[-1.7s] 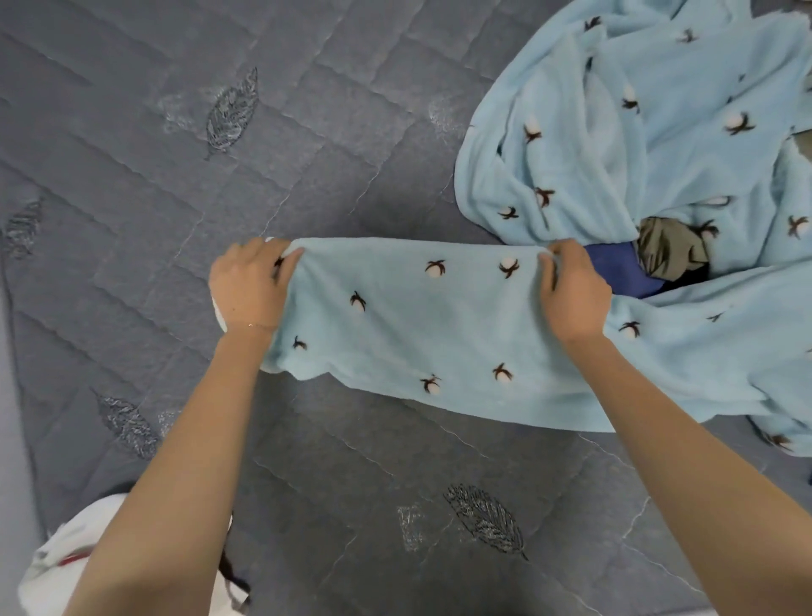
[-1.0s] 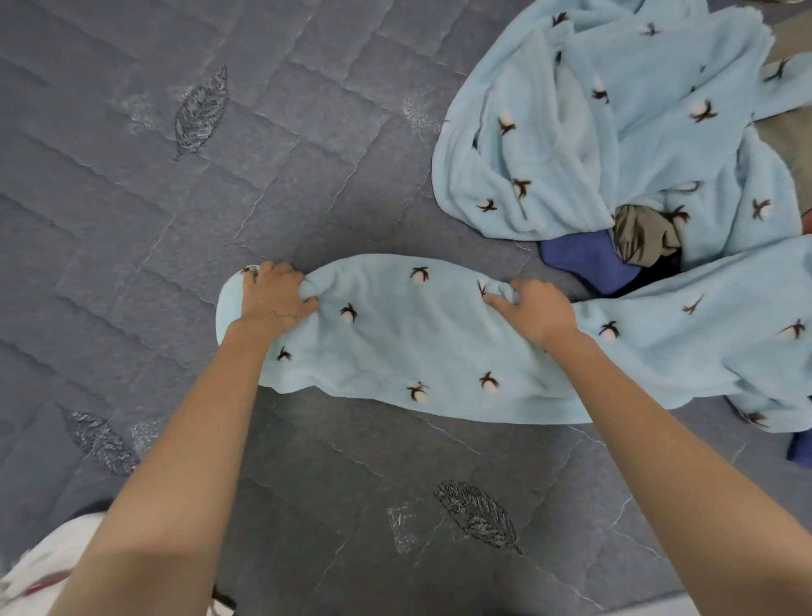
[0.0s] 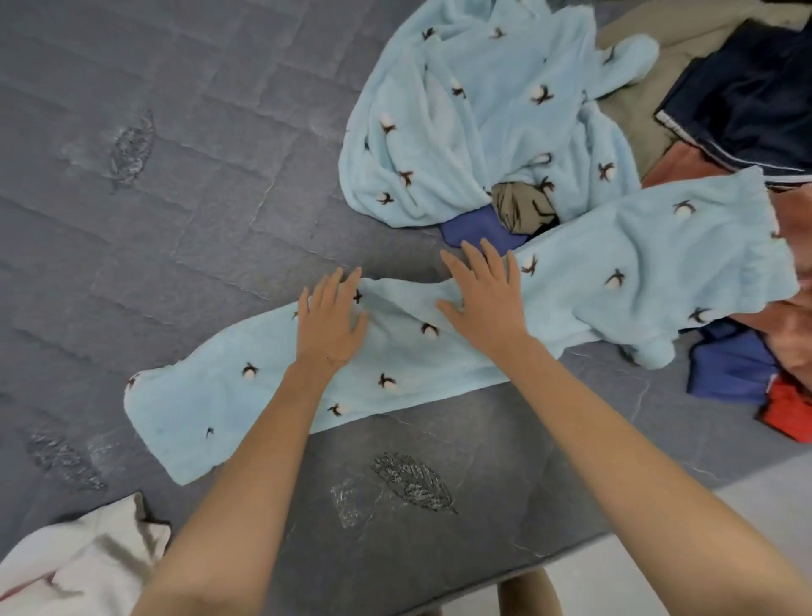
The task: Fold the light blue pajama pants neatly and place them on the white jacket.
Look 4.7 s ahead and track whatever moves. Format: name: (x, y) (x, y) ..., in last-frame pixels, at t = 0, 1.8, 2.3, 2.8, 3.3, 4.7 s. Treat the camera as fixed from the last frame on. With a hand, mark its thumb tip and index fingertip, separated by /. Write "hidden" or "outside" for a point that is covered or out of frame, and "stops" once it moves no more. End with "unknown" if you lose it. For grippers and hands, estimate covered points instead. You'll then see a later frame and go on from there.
light blue pajama pants: (463, 333) (558, 263) (516, 288) (424, 332) (310, 364) (288, 376)
right hand: (442, 304)/(450, 257) (791, 111)/(803, 102) (658, 192)/(628, 188) (483, 274)/(482, 230) (319, 344)/(335, 302) (356, 297)/(393, 269)

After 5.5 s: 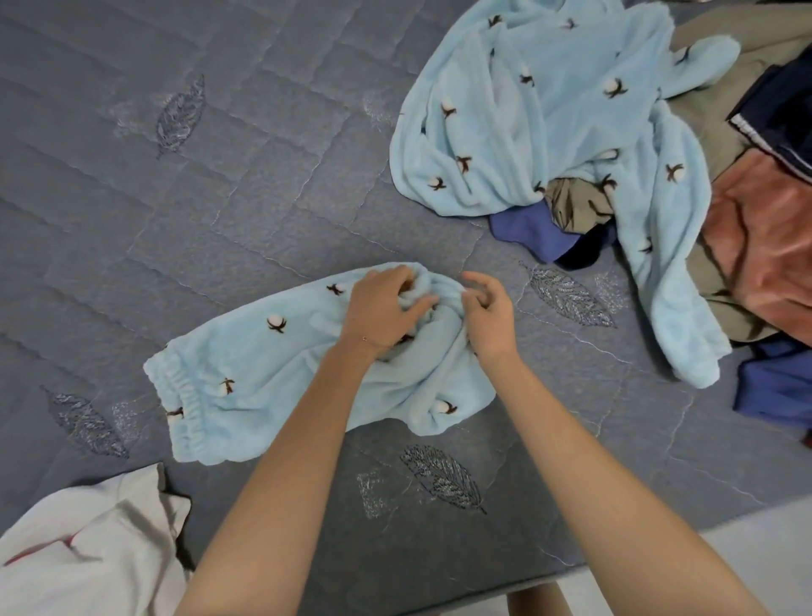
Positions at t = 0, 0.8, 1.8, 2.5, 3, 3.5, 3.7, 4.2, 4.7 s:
light blue pajama pants: (320, 358) (321, 342) (321, 354) (317, 358) (317, 366) (437, 326) (467, 290) (491, 294) (504, 287)
left hand: (438, 291)/(409, 298) (420, 269)/(388, 261) (413, 275)/(427, 267) (248, 385)/(174, 347) (296, 331)/(287, 311) (385, 301)/(355, 282) (512, 325)/(498, 283) (479, 250)/(450, 211) (484, 283)/(484, 282)
right hand: (470, 299)/(464, 280) (437, 272)/(428, 256) (457, 340)/(466, 341) (349, 353)/(374, 298) (285, 396)/(328, 310) (640, 200)/(635, 171) (763, 167)/(784, 121) (532, 236)/(512, 193) (594, 317)/(580, 320)

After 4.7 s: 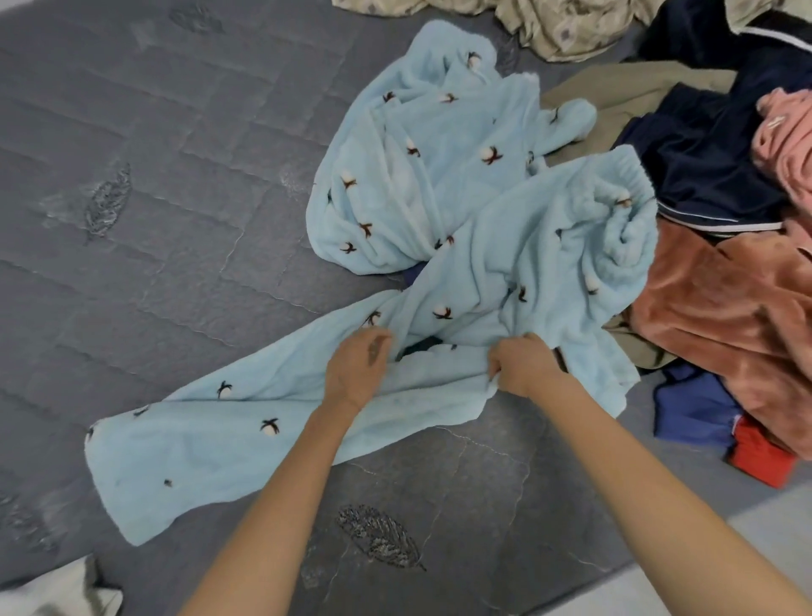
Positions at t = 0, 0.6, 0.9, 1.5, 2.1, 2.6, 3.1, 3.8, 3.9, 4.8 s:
light blue pajama pants: (412, 343) (400, 355) (387, 361) (400, 368) (394, 373) (368, 347) (364, 333) (361, 337) (364, 341) (328, 333)
left hand: (389, 343)/(392, 340) (353, 301)/(361, 312) (328, 334)/(331, 330) (279, 515)/(278, 519) (271, 463)/(254, 435) (137, 411)/(146, 422) (186, 387)/(176, 378) (159, 388)/(172, 396) (145, 397)/(157, 400) (47, 370)/(51, 364)
right hand: (500, 363)/(492, 366) (435, 301)/(416, 246) (395, 307)/(389, 291) (352, 392)/(327, 383) (311, 350)/(313, 352) (291, 300)/(297, 299) (285, 327)/(287, 310) (274, 348)/(296, 354) (263, 364)/(293, 372) (273, 288)/(264, 267)

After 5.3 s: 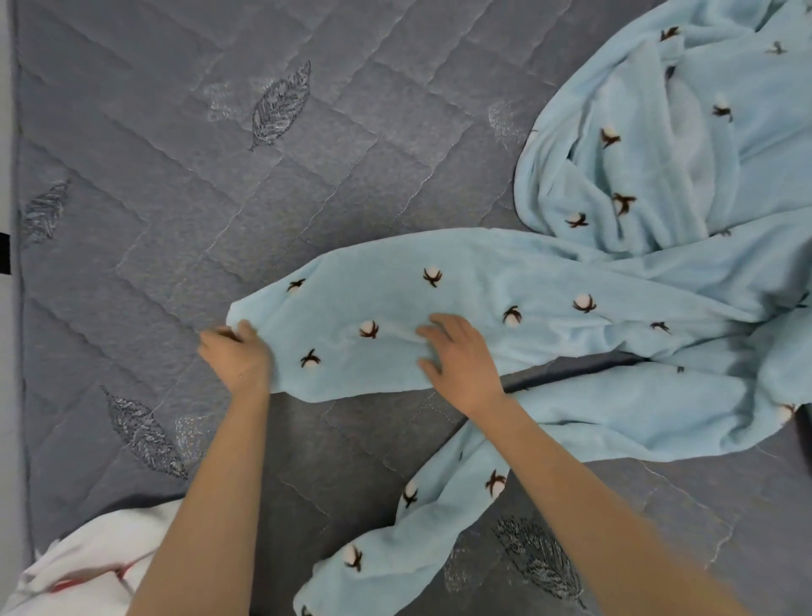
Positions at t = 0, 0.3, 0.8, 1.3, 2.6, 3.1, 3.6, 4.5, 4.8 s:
light blue pajama pants: (558, 324) (542, 323) (516, 329) (519, 341) (611, 326) (641, 314) (613, 324) (613, 345) (622, 321)
left hand: (244, 323)/(246, 330) (257, 314)/(254, 330) (185, 281)/(191, 285) (204, 353)/(210, 359) (598, 260)/(580, 249) (599, 239)/(595, 215) (544, 426)/(521, 406) (388, 315)/(392, 312) (400, 280)/(396, 285)
right hand: (426, 369)/(423, 336) (371, 415)/(367, 365) (357, 397)/(349, 390) (433, 309)/(446, 278) (691, 258)/(689, 251) (707, 221)/(702, 193) (582, 483)/(587, 436) (606, 331)/(614, 320) (696, 245)/(727, 270)

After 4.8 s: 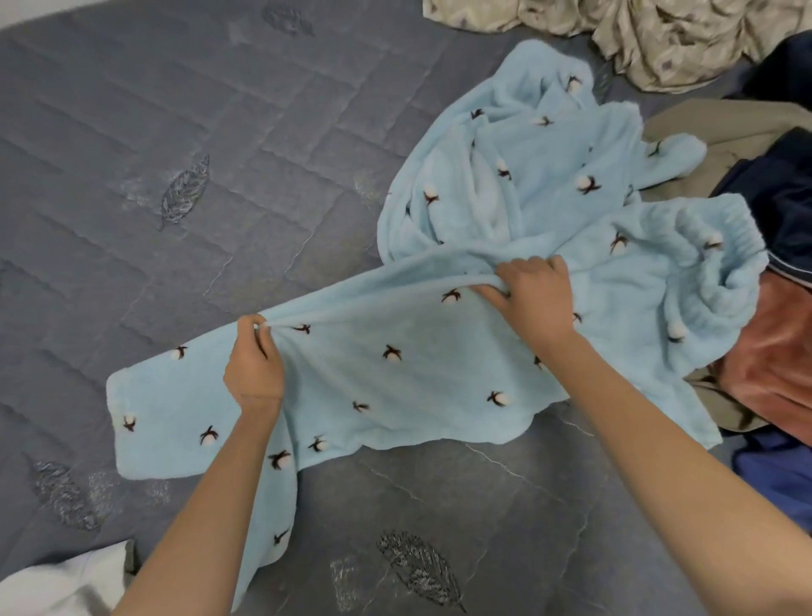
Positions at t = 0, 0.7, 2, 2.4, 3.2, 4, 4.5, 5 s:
light blue pajama pants: (438, 343) (448, 333) (531, 319) (477, 336) (377, 364) (339, 356) (303, 361) (333, 362)
left hand: (256, 329)/(259, 333) (309, 318)/(296, 299) (579, 217)/(575, 213) (480, 272)/(473, 237) (307, 467)/(271, 442) (218, 418)/(213, 389) (124, 395)/(124, 408) (150, 398)/(139, 384)
right hand: (477, 277)/(509, 294) (532, 264)/(544, 264) (716, 226)/(727, 209) (530, 274)/(543, 230) (293, 406)/(284, 405) (233, 419)/(243, 373) (217, 344)/(230, 346) (242, 346)/(253, 322)

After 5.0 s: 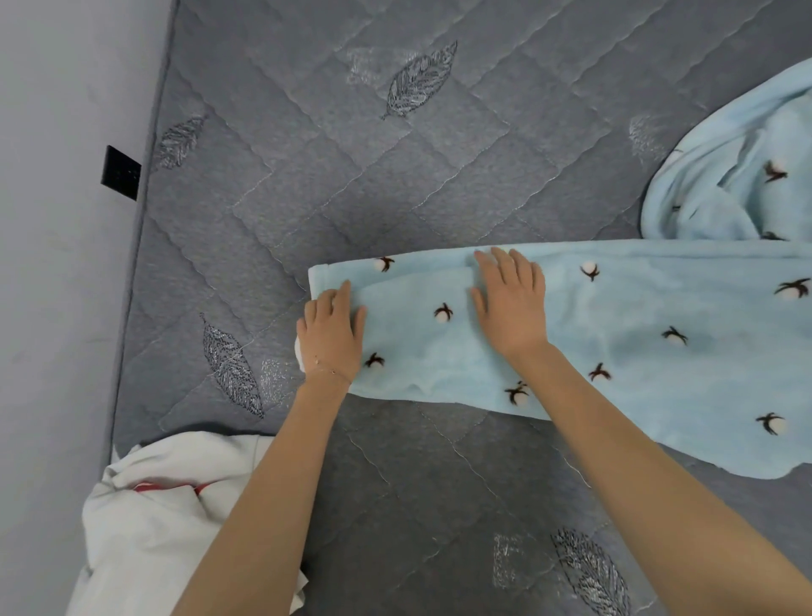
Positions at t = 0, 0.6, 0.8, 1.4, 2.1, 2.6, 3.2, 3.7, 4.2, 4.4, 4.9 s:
light blue pajama pants: (590, 337) (585, 328) (611, 332) (748, 362) outside (802, 363) (541, 345) (485, 337) (491, 338) (484, 338) (500, 337)
left hand: (361, 307)/(344, 287) (380, 298)/(364, 260) (397, 324)/(376, 294) (723, 308)/(693, 261) outside outside (438, 292)/(419, 282) (353, 294)/(333, 258) (461, 332)/(450, 285) (544, 328)/(546, 292) (651, 402)/(659, 381)
right hand: (477, 282)/(484, 259) (463, 286)/(469, 240) (490, 307)/(499, 259) outside outside outside (548, 342)/(572, 289) (496, 340)/(527, 292) (568, 329)/(587, 293) (623, 330)/(669, 292) (673, 315)/(654, 335)

